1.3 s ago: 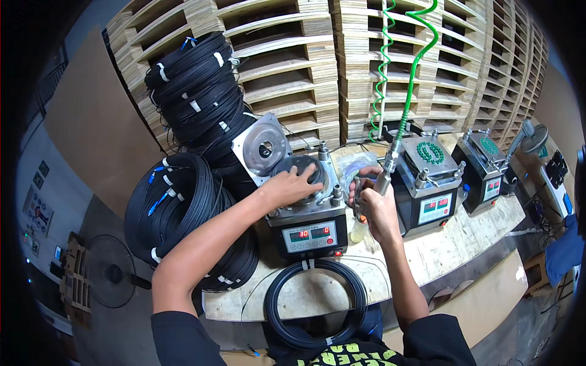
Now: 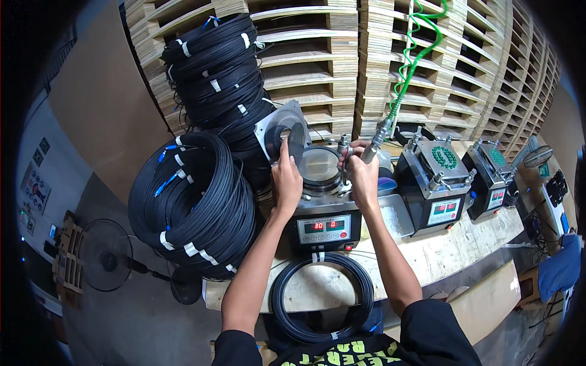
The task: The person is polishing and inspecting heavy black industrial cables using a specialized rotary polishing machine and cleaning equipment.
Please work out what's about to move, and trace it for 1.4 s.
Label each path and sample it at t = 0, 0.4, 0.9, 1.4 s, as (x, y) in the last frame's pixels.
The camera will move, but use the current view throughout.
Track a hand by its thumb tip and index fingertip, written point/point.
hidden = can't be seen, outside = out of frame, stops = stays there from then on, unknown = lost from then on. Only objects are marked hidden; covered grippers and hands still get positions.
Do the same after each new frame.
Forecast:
dark round polishing pad: (295, 145) (291, 140) (316, 168) (316, 169)
air blow gun with green coiled hose: (365, 156) (366, 150) (381, 166) (372, 162)
left hand: (291, 159)/(286, 139) (295, 160)/(291, 140) (308, 187)/(314, 171) (313, 185)/(314, 171)
right hand: (349, 158)/(350, 146) (350, 150)/(355, 136) (366, 170)/(367, 154) (357, 161)/(361, 153)

